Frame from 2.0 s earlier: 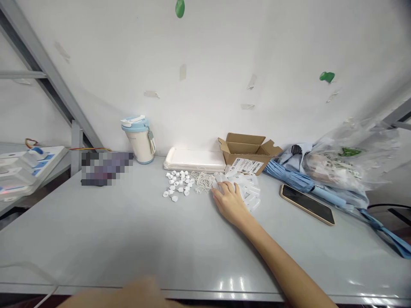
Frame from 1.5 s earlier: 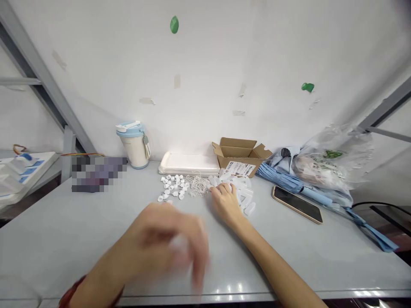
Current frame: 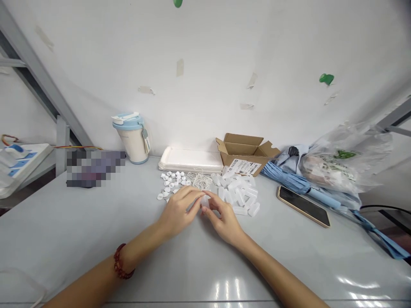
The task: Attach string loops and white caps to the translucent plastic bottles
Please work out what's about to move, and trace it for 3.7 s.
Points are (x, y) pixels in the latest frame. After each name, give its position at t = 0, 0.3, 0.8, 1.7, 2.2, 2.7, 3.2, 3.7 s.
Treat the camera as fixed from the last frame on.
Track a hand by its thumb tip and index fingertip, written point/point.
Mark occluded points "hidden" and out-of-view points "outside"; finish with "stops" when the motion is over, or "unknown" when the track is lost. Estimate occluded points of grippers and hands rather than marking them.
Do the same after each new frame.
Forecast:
translucent plastic bottle: (205, 202) (208, 199) (211, 199) (207, 205) (190, 216) (153, 215) (151, 215) (148, 213)
white plastic cap: hidden hidden hidden hidden hidden (171, 206) (170, 198) (177, 174)
left hand: (198, 197)/(206, 196) (198, 200)/(211, 194) (184, 196)/(176, 169) (207, 214)/(213, 198) (193, 223)/(198, 205) (155, 228)/(160, 207) (151, 228)/(159, 205) (155, 226)/(166, 204)
right hand: (205, 207)/(201, 192) (208, 203)/(206, 191) (212, 198)/(211, 188) (208, 200)/(207, 194) (197, 212)/(194, 212) (191, 216)/(182, 209) (172, 198)/(173, 197) (180, 175)/(177, 173)

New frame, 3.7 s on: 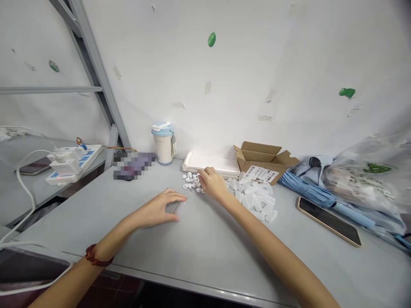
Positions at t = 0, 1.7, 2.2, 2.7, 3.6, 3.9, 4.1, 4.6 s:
translucent plastic bottle: hidden hidden (237, 199) (227, 203) (224, 203) stops
left hand: (179, 217)/(189, 200) (196, 195)/(201, 186) (206, 199)/(211, 205) (207, 203)/(212, 210) (216, 198)/(222, 195) (217, 202)/(224, 201) (217, 202)/(225, 201) (222, 200)/(220, 202)
right hand: (201, 176)/(198, 174) (240, 194)/(234, 191) (247, 201)/(235, 196) (236, 202)/(227, 200) (226, 207)/(222, 194) (225, 209)/(221, 192) (224, 210)/(221, 194) (222, 212)/(221, 201)

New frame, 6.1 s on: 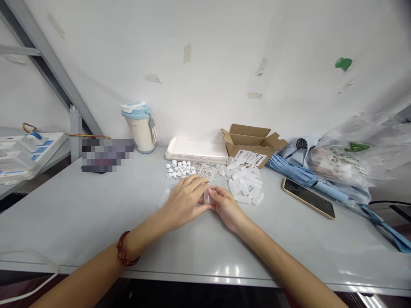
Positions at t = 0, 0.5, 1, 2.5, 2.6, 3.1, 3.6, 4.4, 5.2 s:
translucent plastic bottle: (207, 197) (188, 197) (171, 199) hidden hidden hidden (171, 196) stops
left hand: (209, 201)/(212, 189) (187, 205)/(191, 190) (167, 207)/(179, 194) (193, 197)/(197, 189) (197, 192)/(202, 187) (201, 186)/(212, 186) (194, 176)/(200, 165) (199, 188)/(203, 189) (202, 191)/(208, 194)
right hand: (208, 188)/(204, 187) (192, 200)/(187, 198) (183, 215)/(175, 197) (197, 219)/(189, 200) (209, 207)/(201, 192) (232, 189)/(229, 184) (228, 189)/(225, 187) (206, 201)/(210, 197) (208, 197)/(207, 189)

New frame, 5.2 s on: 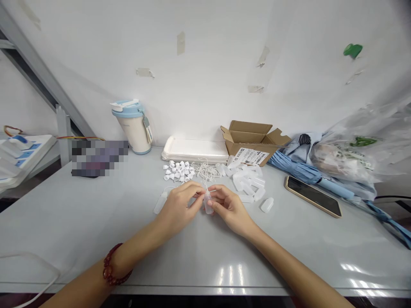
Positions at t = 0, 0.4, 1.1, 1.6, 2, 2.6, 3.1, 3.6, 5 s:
translucent plastic bottle: (208, 203) (209, 201) (207, 203) (209, 202) (203, 203) (181, 207) (176, 207) (176, 208) hidden
left hand: (202, 195)/(209, 197) (208, 194)/(209, 202) (202, 189)/(204, 201) (211, 209)/(215, 194) (204, 210)/(208, 198) (177, 217)/(188, 197) (172, 218)/(185, 197) (172, 205)/(181, 187) (187, 190)/(193, 194)
right hand: (208, 201)/(208, 192) (205, 207)/(209, 197) (208, 203)/(206, 192) (210, 197)/(208, 190) (206, 201)/(205, 196) (190, 227)/(185, 204) (189, 235)/(180, 208) (187, 236)/(178, 210) (185, 236)/(174, 219)

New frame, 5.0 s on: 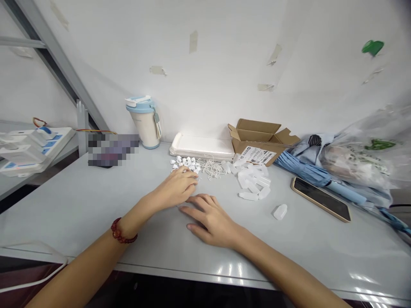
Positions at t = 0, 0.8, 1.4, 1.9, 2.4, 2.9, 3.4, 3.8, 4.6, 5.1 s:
translucent plastic bottle: (248, 196) (248, 196) (248, 196) (246, 196) (245, 197) (206, 200) (209, 195) stops
white string loop: hidden hidden (188, 164) (194, 171) (197, 176) (205, 181) stops
left hand: (192, 184)/(198, 188) (184, 173)/(195, 169) (190, 168)/(188, 162) (196, 173)/(193, 171) (199, 179)/(197, 177) (205, 190)/(204, 190) (205, 186)/(202, 188) (208, 191)/(205, 193) (210, 190)/(208, 195) (210, 191)/(209, 197)
right hand: (189, 227)/(180, 210) (191, 227)/(181, 211) (192, 227)/(184, 213) (234, 193)/(224, 189) (249, 200)/(242, 197) (204, 205)/(203, 197) (209, 200)/(207, 194) (211, 199)/(209, 185) (209, 199)/(208, 191) (209, 200)/(207, 191)

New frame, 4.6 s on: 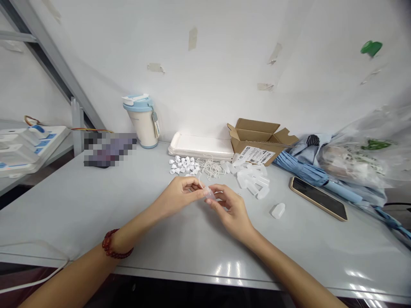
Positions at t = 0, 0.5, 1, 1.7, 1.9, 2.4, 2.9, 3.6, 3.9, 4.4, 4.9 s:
translucent plastic bottle: (209, 194) (208, 195) (207, 199) (208, 199) (201, 195) (189, 197) (189, 200) (187, 199) (188, 198) (188, 200) (189, 196)
left hand: (210, 191)/(208, 195) (210, 191)/(209, 198) (196, 187)/(198, 191) (207, 203)/(211, 192) (200, 202)/(206, 189) (186, 204)/(195, 189) (184, 207)/(194, 186) (179, 204)/(194, 191) (179, 204)/(193, 191) (183, 208)/(197, 191) (196, 208)/(198, 187)
right hand: (209, 200)/(208, 191) (208, 201)/(207, 192) (208, 199)/(205, 191) (208, 195)/(207, 191) (205, 201)/(203, 191) (196, 223)/(192, 195) (196, 223)/(192, 198) (196, 226)/(188, 213) (195, 227)/(189, 214) (195, 228)/(189, 214) (202, 219)/(199, 214)

